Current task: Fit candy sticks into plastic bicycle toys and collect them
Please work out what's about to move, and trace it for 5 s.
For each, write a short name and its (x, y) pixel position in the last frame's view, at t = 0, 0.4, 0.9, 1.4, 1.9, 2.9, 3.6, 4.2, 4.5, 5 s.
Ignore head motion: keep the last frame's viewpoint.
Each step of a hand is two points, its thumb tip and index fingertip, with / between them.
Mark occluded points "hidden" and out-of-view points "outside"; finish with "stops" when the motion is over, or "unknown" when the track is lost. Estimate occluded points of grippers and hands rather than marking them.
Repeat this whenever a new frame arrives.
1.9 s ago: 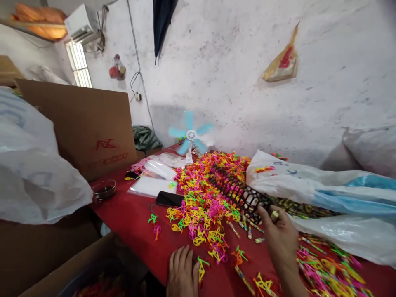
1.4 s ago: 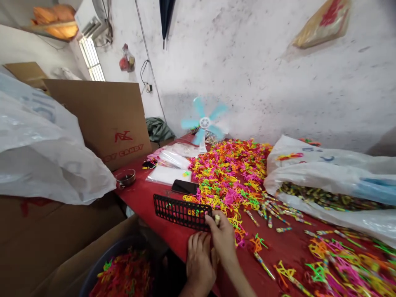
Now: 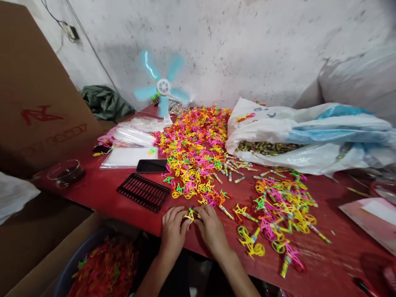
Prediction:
yellow toy bicycle with green handlebar: (191, 216) (189, 226) (195, 231) (192, 237) hidden hidden hidden hidden hidden hidden
wrapped candy stick: (199, 215) (213, 223) (202, 231) (199, 240) hidden hidden hidden hidden hidden hidden
yellow toy bicycle with pink and red wheels: hidden hidden hidden hidden hidden (200, 223) (205, 221) (200, 230) (199, 230) (198, 234)
wrapped candy stick: (226, 213) (226, 213) (226, 213) (226, 213) (226, 213) (216, 221) (220, 240) (206, 232) (206, 232) (199, 241)
left hand: (188, 218)/(189, 214) (192, 222)/(191, 230) (197, 226)/(195, 234) (196, 230)/(191, 240) (209, 207)/(212, 203) (196, 227)/(194, 216) (194, 218)/(204, 232) (201, 227)/(201, 231) (199, 226)/(198, 232) (197, 228)/(194, 240)
right hand: (198, 220)/(192, 210) (207, 228)/(204, 219) (202, 234)/(198, 231) (200, 243)/(195, 246) (278, 219)/(274, 212) (207, 221)/(208, 228) (213, 238)/(204, 227) (207, 236)/(201, 232) (208, 236)/(199, 232) (203, 247)/(192, 239)

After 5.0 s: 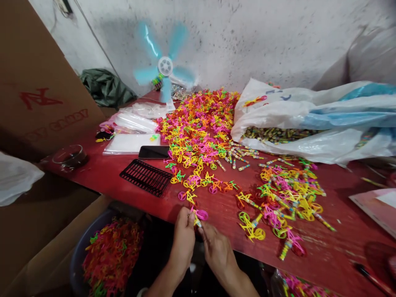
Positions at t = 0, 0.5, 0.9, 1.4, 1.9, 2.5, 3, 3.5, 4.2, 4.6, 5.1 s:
yellow toy bicycle with orange handlebar: (187, 196) (193, 203) (189, 201) (196, 204) (197, 210) (201, 215) (252, 206) hidden hidden hidden hidden
wrapped candy stick: (221, 165) (221, 165) (219, 178) (215, 201) (211, 216) (200, 220) (256, 214) hidden hidden hidden hidden
orange toy bicycle with green handlebar: (229, 186) (229, 186) (229, 186) (229, 186) (229, 186) (229, 186) (229, 186) (229, 186) (214, 205) (203, 210) (207, 213)
wrapped candy stick: hidden hidden hidden hidden hidden hidden hidden hidden (227, 198) (218, 211) (214, 215)
left hand: (196, 212)/(194, 222) (186, 202)/(194, 197) (192, 204)/(189, 205) (199, 203)/(197, 206) (198, 208)/(197, 210) (196, 208)/(195, 217) (223, 203)/(223, 198) (201, 210)/(213, 201) (207, 203)/(208, 197) (209, 207)/(207, 210) (208, 210)/(204, 216)
right hand: (202, 230)/(192, 222) (271, 191)/(271, 183) (220, 163)/(219, 162) (207, 205)/(204, 199) (206, 223)/(203, 215) (204, 223)/(194, 215) (253, 219)/(247, 217) (248, 169)/(240, 164) (225, 199)/(223, 200) (219, 213)/(216, 212) (214, 218)/(207, 213)

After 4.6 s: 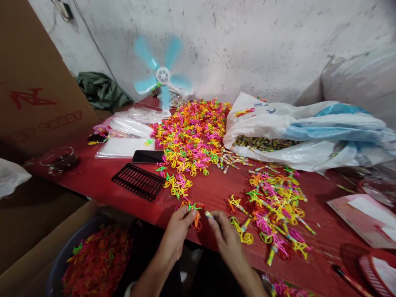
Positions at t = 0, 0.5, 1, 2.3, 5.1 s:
wrapped candy stick: (209, 215) (205, 219) (201, 227) hidden hidden
left hand: (201, 211)/(199, 214) (200, 214)/(196, 221) (196, 218)/(193, 225) (190, 202)/(190, 206) (199, 182)/(200, 193)
right hand: (211, 217)/(208, 216) (206, 222)/(199, 218) (202, 230)/(193, 226) (204, 213)/(200, 210) unknown

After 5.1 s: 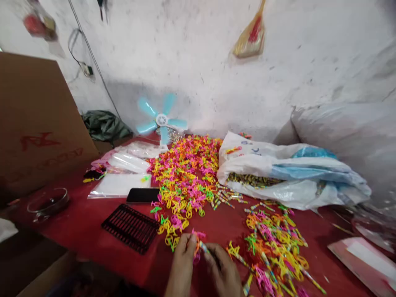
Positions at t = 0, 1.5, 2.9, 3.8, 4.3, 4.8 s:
wrapped candy stick: hidden hidden (201, 272) (193, 284) (187, 293) hidden
left hand: (196, 236)/(198, 248) (174, 259)/(182, 249) (186, 273)/(185, 272) (188, 273)/(187, 281) (190, 275)/(186, 285) (186, 245)/(187, 235)

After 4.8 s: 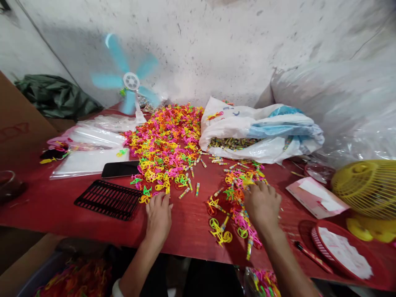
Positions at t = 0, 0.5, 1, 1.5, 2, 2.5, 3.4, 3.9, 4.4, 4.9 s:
pink toy bicycle with yellow wheel: (159, 199) (159, 199) (161, 200) (166, 204) (165, 206) (172, 219) (169, 227) (169, 228) (214, 198) (213, 185)
wrapped candy stick: (197, 189) (197, 189) (197, 185) (186, 197) (172, 212) (183, 209) (175, 231) (173, 232) (220, 202) (204, 185)
wrapped candy stick: (184, 193) (184, 193) (184, 193) (186, 190) (176, 212) (189, 210) (183, 231) (181, 236) (228, 209) (158, 226)
wrapped candy stick: (190, 185) (190, 185) (190, 185) (190, 185) (177, 215) (188, 215) (183, 237) (179, 242) (225, 214) (157, 231)
left hand: (168, 204)/(170, 196) (160, 207)/(164, 201) (158, 208)/(161, 201) (163, 214)/(167, 206) (155, 219)/(161, 209) (171, 218)/(172, 221) (172, 220)/(169, 229) (169, 222)/(164, 233) (154, 215)/(158, 212) (148, 222)/(150, 213)
right hand: (249, 189)/(250, 188) (215, 187)/(214, 189) (198, 186)/(201, 185) (184, 193)/(188, 194) (177, 214)/(170, 210) (177, 214)/(184, 223) (178, 234)/(174, 231) (179, 243)/(169, 237) (223, 212)/(217, 200) (162, 222)/(152, 215)

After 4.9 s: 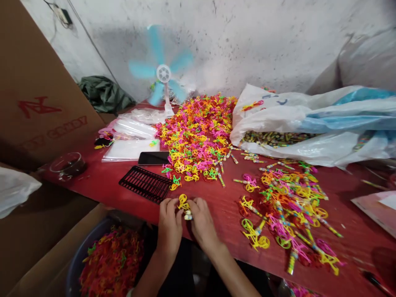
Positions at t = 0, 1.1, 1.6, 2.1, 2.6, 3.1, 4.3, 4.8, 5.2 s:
black plastic grid panel: (145, 184) (145, 184) (145, 184) (145, 184) (139, 184) (130, 177) (117, 194) stops
wrapped candy stick: (188, 214) (201, 212) (193, 217) (227, 206) hidden hidden hidden hidden hidden
wrapped candy stick: (188, 218) (211, 221) (199, 229) (235, 215) (281, 200) (229, 181) hidden hidden hidden
yellow toy bicycle with yellow and purple wheels: (183, 203) (194, 210) (191, 210) (220, 202) hidden hidden hidden hidden hidden
toy bicycle with purple wheel and orange handlebar: hidden hidden hidden hidden (159, 187) (118, 179) (88, 209) hidden hidden
green and yellow toy bicycle: (175, 182) (175, 182) (175, 182) (175, 182) (175, 182) (175, 182) hidden hidden (178, 219)
left hand: (179, 208)/(181, 200) (193, 208)/(192, 214) (187, 211)/(187, 216) (173, 197)/(176, 196) (157, 199)/(157, 193) (127, 194)/(127, 186) (83, 217)/(92, 208) (78, 244)/(82, 235) (170, 225)/(173, 212)
right hand: (192, 210)/(183, 202) (202, 216)/(196, 211) (202, 229)/(190, 219) (228, 211)/(222, 206) (280, 195)/(277, 185) (225, 182)/(226, 183) unknown

